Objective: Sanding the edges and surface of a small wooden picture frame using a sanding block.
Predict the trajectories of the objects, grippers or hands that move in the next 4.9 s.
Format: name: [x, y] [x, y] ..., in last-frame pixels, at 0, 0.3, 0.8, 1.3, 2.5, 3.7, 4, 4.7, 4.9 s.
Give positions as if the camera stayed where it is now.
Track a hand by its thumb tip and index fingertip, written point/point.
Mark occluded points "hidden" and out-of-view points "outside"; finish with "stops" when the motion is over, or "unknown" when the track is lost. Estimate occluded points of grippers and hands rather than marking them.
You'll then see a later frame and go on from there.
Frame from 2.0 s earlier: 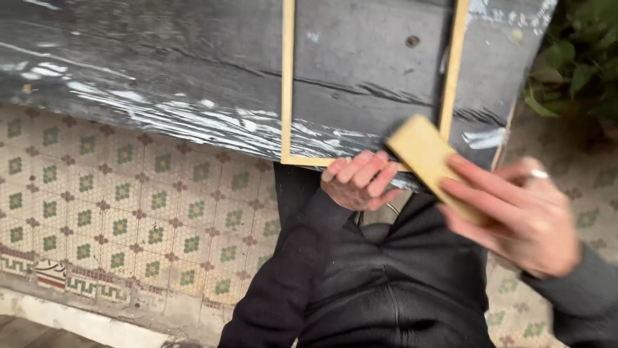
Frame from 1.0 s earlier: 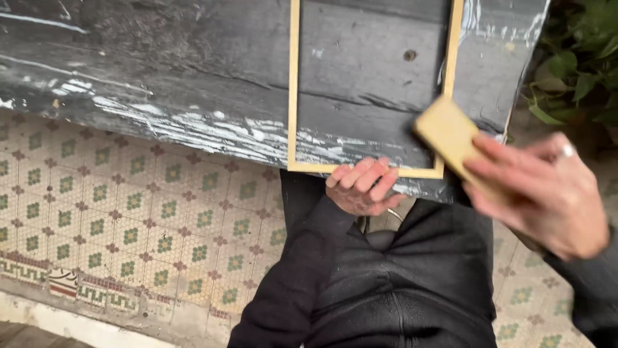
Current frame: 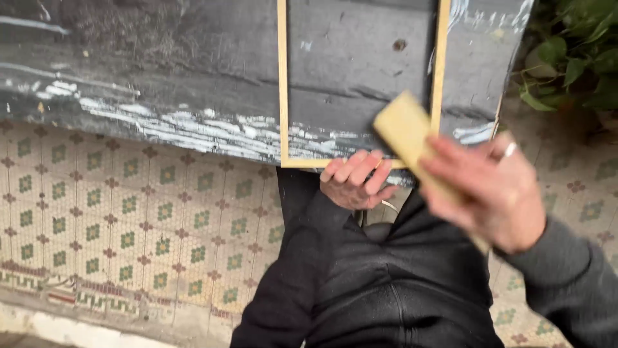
light wooden picture frame: [361, 79] [359, 80] [363, 79] [369, 80] [369, 92] [365, 81] [366, 82] [360, 81] [367, 79]
yellowish sanding block: [432, 164] [425, 174] [444, 146] [466, 168] hidden [447, 150] [450, 145] [420, 129] [454, 133]
left hand: [401, 185]/[390, 162] [400, 189]/[388, 163] [401, 188]/[389, 163] [400, 190]/[389, 163] [399, 194]/[399, 177] [399, 184]/[385, 165] stops

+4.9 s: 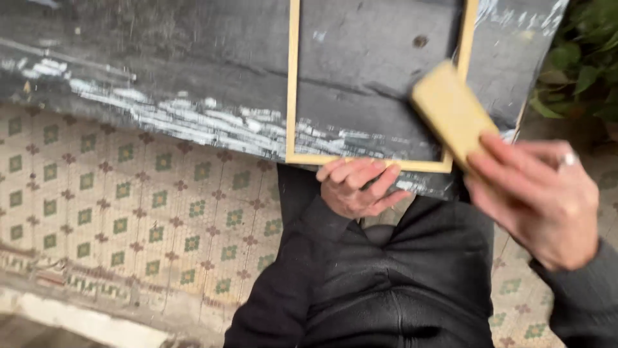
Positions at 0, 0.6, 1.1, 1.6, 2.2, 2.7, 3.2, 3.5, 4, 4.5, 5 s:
light wooden picture frame: [378, 79] [380, 80] [372, 76] [367, 87] [368, 88] [370, 84] [373, 78] [375, 77] [366, 83] [372, 76] [374, 76]
yellowish sanding block: [472, 141] [467, 135] [455, 173] [429, 168] [432, 171] [454, 126] [466, 161] [466, 166] [429, 173] [456, 136] [471, 162]
right hand: [468, 190]/[464, 159] [465, 186]/[463, 156] [461, 208]/[457, 178] [448, 204]/[442, 173] [451, 208]/[443, 177] [463, 181]/[463, 152] [470, 201]/[466, 171] [471, 202]/[466, 175] [449, 206]/[445, 177] [463, 187]/[463, 158] [473, 202]/[472, 173]

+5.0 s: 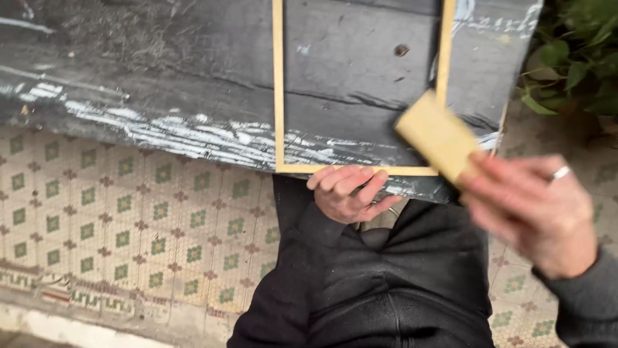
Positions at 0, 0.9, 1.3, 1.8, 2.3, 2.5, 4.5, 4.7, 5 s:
light wooden picture frame: [361, 82] [365, 89] [356, 92] [362, 94] [358, 88] [357, 92] [370, 90] stops
yellowish sanding block: [458, 162] [462, 148] [420, 151] [449, 133] [461, 161] [447, 186] hidden hidden hidden
left hand: [398, 195]/[382, 176] [400, 196]/[384, 175] [401, 200]/[385, 177] [401, 197]/[385, 175] [398, 198]/[381, 176] [398, 196]/[384, 175] [452, 233]/[426, 209] [444, 203]/[441, 172] [429, 206]/[436, 187]
right hand: [463, 202]/[459, 174] [462, 198]/[458, 167] [438, 198]/[438, 164] [455, 194]/[452, 162] [458, 205]/[455, 172] [461, 217]/[454, 183] unknown

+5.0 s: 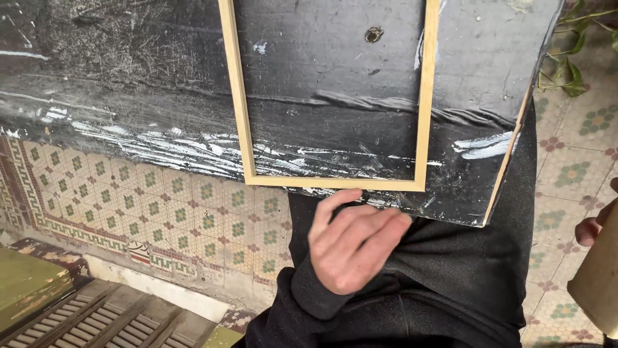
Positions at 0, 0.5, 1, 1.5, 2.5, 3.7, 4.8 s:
light wooden picture frame: [332, 89] [340, 62] [296, 58] [277, 74] [276, 78] [279, 86] [271, 86]
yellowish sanding block: hidden outside [610, 215] [407, 160] [409, 152] [405, 168] [412, 144]
left hand: [400, 231]/[405, 214] [443, 102]/[434, 45] [257, 175]/[259, 141] [357, 200]/[331, 168] [361, 209]/[341, 167] [368, 208]/[352, 172] [364, 208]/[347, 172]

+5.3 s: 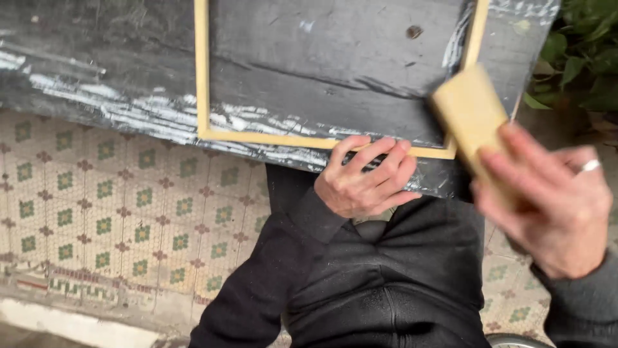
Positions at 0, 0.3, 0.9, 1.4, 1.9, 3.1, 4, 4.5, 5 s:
light wooden picture frame: [335, 71] [336, 71] [333, 69] [328, 71] [321, 78] [328, 73] [331, 68] [325, 76] [336, 68]
yellowish sanding block: [487, 150] [487, 149] [483, 132] [460, 171] [436, 150] [443, 169] [450, 173] [441, 145] [485, 134]
right hand: [475, 185]/[484, 150] [469, 182]/[478, 145] [463, 175]/[471, 137] [468, 197]/[469, 162] [453, 196]/[455, 160] [454, 202]/[459, 167] [466, 199]/[467, 163] [447, 188]/[451, 154] [466, 177]/[466, 141]

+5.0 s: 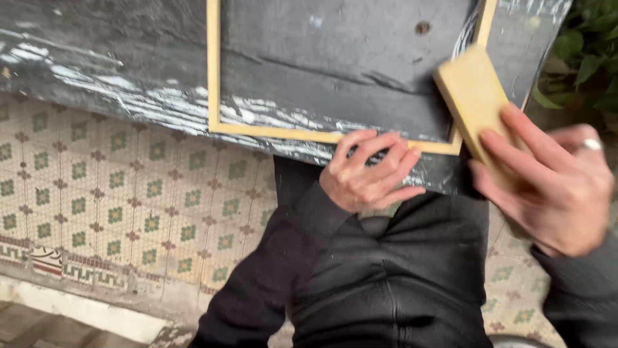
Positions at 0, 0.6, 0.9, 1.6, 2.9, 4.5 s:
light wooden picture frame: [345, 66] [338, 69] [340, 70] [333, 72] [344, 71] [335, 68]
yellowish sanding block: [490, 131] [483, 126] [479, 127] [448, 161] [494, 145] [452, 144]
right hand: [470, 174]/[471, 138] [469, 179]/[470, 141] [467, 177]/[469, 142] [460, 196]/[464, 164] [482, 183]/[488, 150] [474, 194]/[469, 157]

